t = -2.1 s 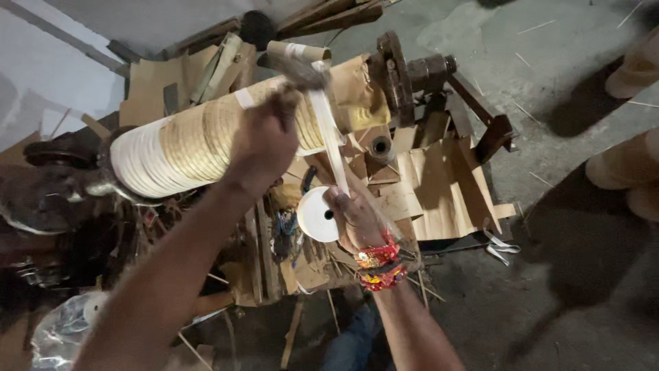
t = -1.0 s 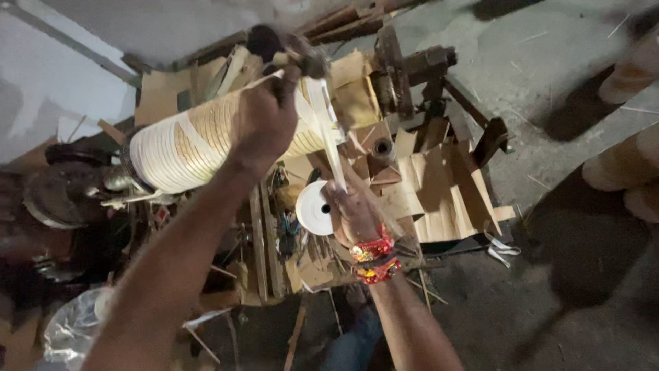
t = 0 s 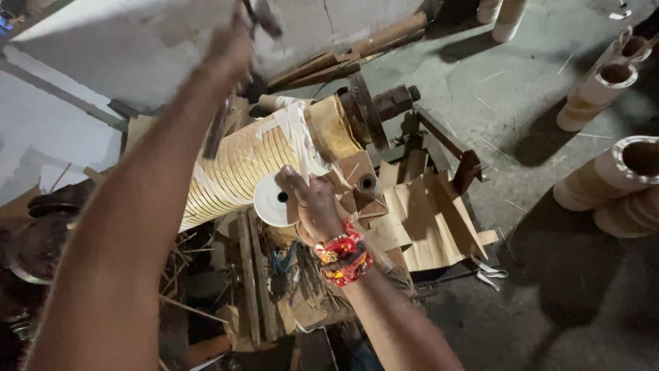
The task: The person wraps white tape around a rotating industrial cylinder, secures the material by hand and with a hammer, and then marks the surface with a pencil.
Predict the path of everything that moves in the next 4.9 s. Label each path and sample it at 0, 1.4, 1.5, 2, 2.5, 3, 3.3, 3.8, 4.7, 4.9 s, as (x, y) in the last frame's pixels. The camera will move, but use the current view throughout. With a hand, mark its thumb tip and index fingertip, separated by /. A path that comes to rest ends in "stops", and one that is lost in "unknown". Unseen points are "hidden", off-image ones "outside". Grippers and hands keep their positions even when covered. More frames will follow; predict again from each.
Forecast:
white tape roll: (277, 199) (303, 226) (304, 218) (299, 214) (299, 211) (313, 227) (321, 253) (325, 269) (331, 276) (332, 275)
hammer: (243, 36) (265, 91) (249, 70) (259, 95) (222, 133) (293, 261) (287, 287) hidden hidden hidden
left hand: (254, 23)/(253, 62) (277, 88)/(272, 114) (253, 80)/(260, 107) (269, 91)/(264, 118) (230, 143)/(246, 154) (299, 268)/(294, 255) (310, 185)/(326, 196) (336, 178)/(340, 185) (339, 185)/(338, 193) (342, 193)/(334, 195)
right hand: (289, 171)/(281, 177) (313, 200)/(307, 203) (317, 199)/(309, 202) (310, 196)/(303, 196) (312, 185)/(304, 190) (326, 209)/(322, 215) (331, 236)/(317, 239) (338, 246)/(331, 251) (340, 254)/(330, 257) (341, 251)/(328, 253)

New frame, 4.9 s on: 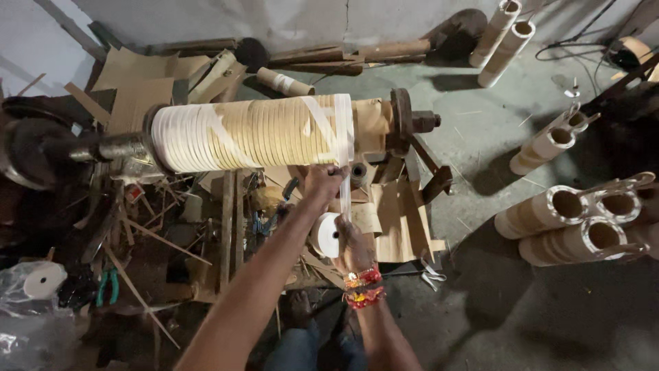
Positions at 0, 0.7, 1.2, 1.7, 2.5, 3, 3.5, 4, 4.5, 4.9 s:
white tape roll: (328, 235) (324, 248) (327, 249) (324, 249) (322, 258) (322, 261) (321, 260) (318, 262) stops
left hand: (349, 169)/(338, 170) (345, 159)/(340, 165) (348, 163)/(331, 165) (344, 158)/(339, 161) (340, 165)/(336, 172) (344, 168)/(339, 170) (339, 167)/(322, 170) (338, 173)/(327, 175) (334, 173)/(308, 167) (338, 169)/(328, 171)
right hand: (342, 215)/(328, 216) (339, 228)/(322, 227) (341, 231)/(326, 227) (343, 230)/(324, 222) (339, 242)/(321, 235) (338, 243)/(320, 240) (338, 240)/(319, 238) (336, 240)/(315, 238) (335, 244)/(315, 238) (333, 245)/(312, 237)

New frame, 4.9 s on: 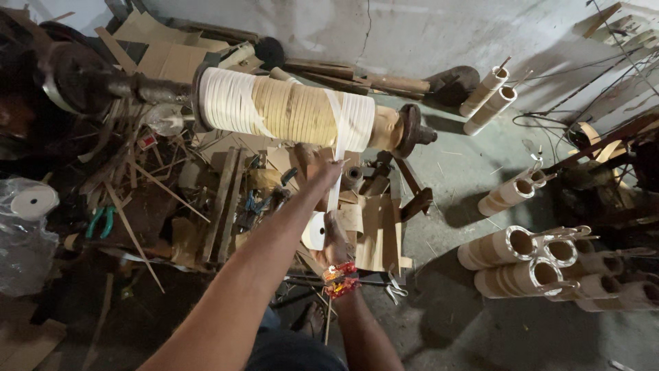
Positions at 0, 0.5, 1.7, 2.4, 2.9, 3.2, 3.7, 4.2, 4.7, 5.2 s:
white tape roll: (314, 231) (312, 233) (308, 232) (307, 224) (303, 222) (301, 218) (299, 211) (303, 210) (307, 191) (322, 169)
left hand: (344, 159)/(332, 160) (344, 154)/(340, 155) (337, 156)/(332, 158) (339, 141)/(323, 143) (334, 141)/(320, 143) (329, 141)/(324, 146) (330, 146)/(324, 148) (329, 140)/(326, 146) (339, 121)/(344, 138) (339, 114)/(341, 129)
right hand: (333, 216)/(316, 207) (332, 217)/(314, 210) (325, 215)/(308, 212) (324, 209)/(308, 201) (317, 207)/(304, 199) (315, 202)/(296, 199) (317, 199)/(303, 192) (320, 200)/(311, 190) (319, 173)/(308, 174) (333, 149)/(318, 155)

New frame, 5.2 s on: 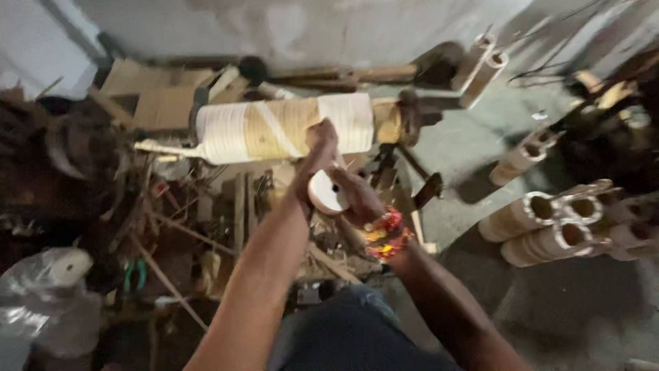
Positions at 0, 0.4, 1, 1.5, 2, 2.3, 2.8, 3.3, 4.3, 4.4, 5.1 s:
white tape roll: (327, 191) (328, 242) (318, 222) (329, 236) (337, 230) (331, 229) (317, 114) (313, 70) (312, 55) (311, 58) (316, 65)
left hand: (328, 120)/(334, 135) (329, 156)/(329, 171) (326, 225)/(319, 215) (321, 225)/(333, 219) (329, 222)/(340, 224) (320, 226)/(328, 221) (306, 130)/(311, 126) (314, 80)/(310, 58) (277, 62)/(272, 53) (309, 43)/(307, 39) (312, 27)/(315, 37)
right hand: (334, 170)/(319, 177) (333, 231)/(331, 227) (331, 219)/(327, 204) (325, 197)/(330, 189) (324, 154)/(322, 156) (340, 135)/(338, 141) (341, 38)/(334, 44) (315, 69)/(325, 24) (316, 67)/(325, 20) (322, 64)/(319, 23) (321, 72)/(320, 46)

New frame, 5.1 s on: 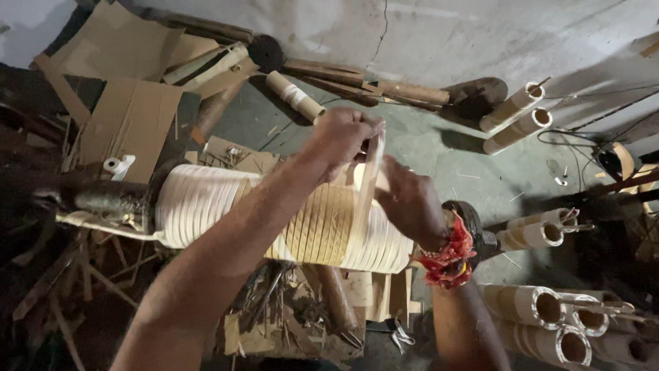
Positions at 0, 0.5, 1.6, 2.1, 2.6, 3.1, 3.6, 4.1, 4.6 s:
white tape roll: (369, 178) (455, 325) outside (460, 169) (306, 152) (338, 145) (312, 154) (335, 124) hidden
left hand: (380, 126)/(379, 138) (347, 261)/(349, 270) (399, 285)/(382, 281) (346, 143)/(347, 158) (288, 144)/(319, 138) (319, 138)/(344, 126) (302, 134)/(316, 135) (259, 186)/(268, 185) unknown
right hand: (374, 191)/(383, 155) (437, 365)/(462, 344) outside (487, 193)/(479, 159) (352, 174)/(357, 163) (358, 192)/(353, 176) (346, 182)/(346, 182) (334, 154)/(340, 132) (274, 327)/(277, 315)

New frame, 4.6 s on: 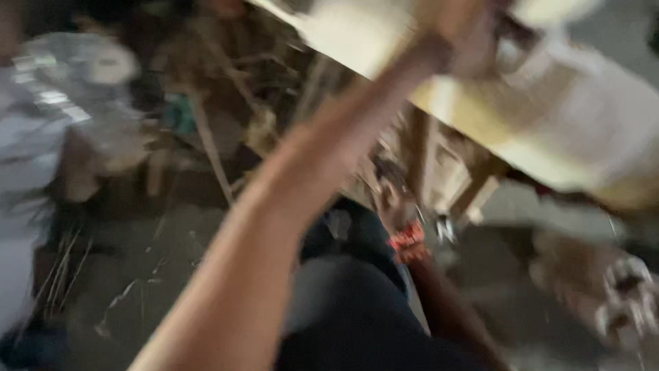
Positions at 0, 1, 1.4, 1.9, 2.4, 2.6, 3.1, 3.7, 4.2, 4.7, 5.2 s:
white tape roll: hidden hidden hidden (564, 51) outside outside outside outside outside (658, 25) (655, 25)
large black-handled scissors: hidden (168, 57) (159, 101) (258, 144) (378, 195) (446, 227) (561, 213) (601, 173) (635, 164) (633, 161) (655, 164)
right hand: (381, 185)/(387, 175) (142, 68)/(167, 50) (215, 94)/(228, 83) (339, 205)/(341, 191) (396, 242)/(387, 229) (429, 275)/(425, 263) (589, 264)/(519, 225) (622, 199)/(550, 193) outside/(583, 190) outside/(576, 192) outside/(590, 173)

